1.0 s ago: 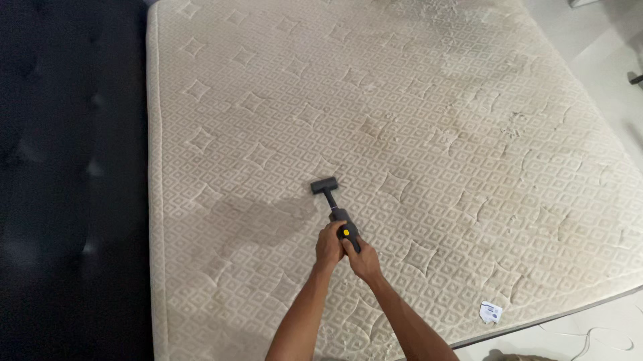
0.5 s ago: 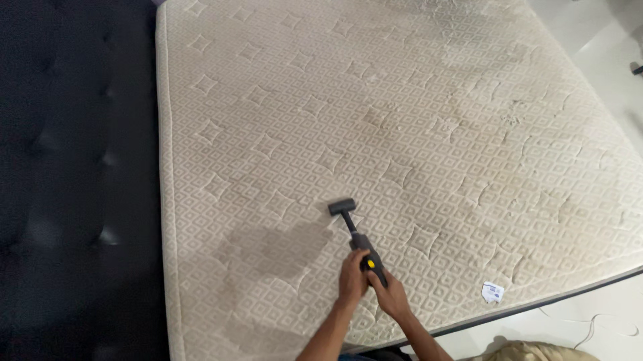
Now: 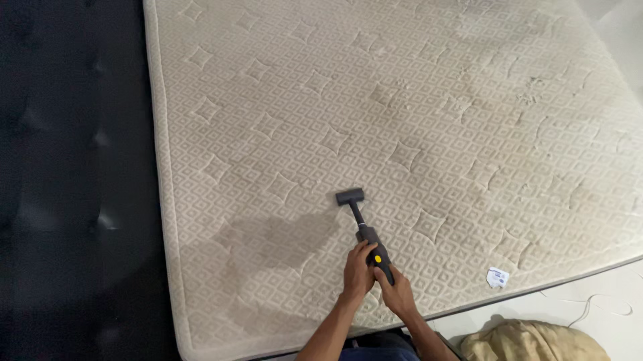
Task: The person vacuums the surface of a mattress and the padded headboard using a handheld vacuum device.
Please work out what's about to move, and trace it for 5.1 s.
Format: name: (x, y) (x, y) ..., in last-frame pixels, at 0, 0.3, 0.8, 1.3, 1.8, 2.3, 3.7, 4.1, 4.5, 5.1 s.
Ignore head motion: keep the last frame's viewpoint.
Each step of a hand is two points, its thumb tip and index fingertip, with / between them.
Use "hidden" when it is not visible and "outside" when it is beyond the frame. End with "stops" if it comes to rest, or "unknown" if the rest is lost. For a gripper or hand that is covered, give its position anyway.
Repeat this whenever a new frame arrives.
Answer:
black handheld vacuum with yellow button: (369, 239) (356, 215) (346, 181) (354, 217) (360, 259) (347, 228) (346, 252) (345, 253) (329, 217) (325, 211)
left hand: (372, 263)/(374, 245) (358, 239)/(359, 221) (348, 201)/(350, 185) (358, 239)/(360, 223) (366, 285)/(365, 265) (351, 250)/(351, 232) (351, 280)/(352, 258) (350, 278)/(351, 259) (332, 240)/(333, 221) (328, 230)/(329, 214)
right hand: (377, 268)/(382, 273) (362, 243)/(373, 241) (351, 202)/(356, 208) (363, 243)/(364, 248) (372, 291)/(371, 295) (355, 255)/(357, 260) (355, 282)/(357, 285) (353, 284)/(356, 288) (335, 244)/(342, 247) (331, 235)/(337, 239)

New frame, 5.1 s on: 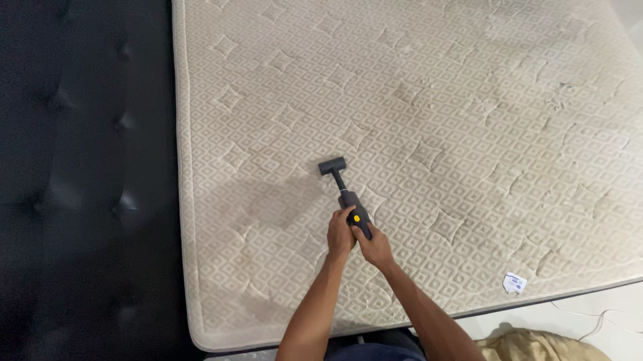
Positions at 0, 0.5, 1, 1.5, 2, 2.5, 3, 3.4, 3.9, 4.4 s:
black handheld vacuum with yellow button: (350, 203) (367, 245) (375, 262) (354, 219) (348, 193) (369, 242) (378, 270) (363, 226) (352, 188) (384, 237)
left hand: (351, 222)/(353, 206) (371, 269)/(371, 251) (380, 287)/(381, 268) (356, 242)/(358, 224) (350, 216)/(351, 199) (372, 267)/(373, 248) (383, 296)/(383, 276) (365, 251)/(365, 231) (353, 212)/(355, 193) (382, 263)/(386, 242)
right hand: (355, 227)/(360, 231) (375, 276)/(377, 279) (384, 294)/(384, 299) (360, 248)/(364, 250) (353, 218)/(355, 224) (376, 274)/(380, 274) (387, 306)/(390, 308) (369, 255)/(374, 258) (359, 212)/(365, 216) (389, 269)/(400, 265)

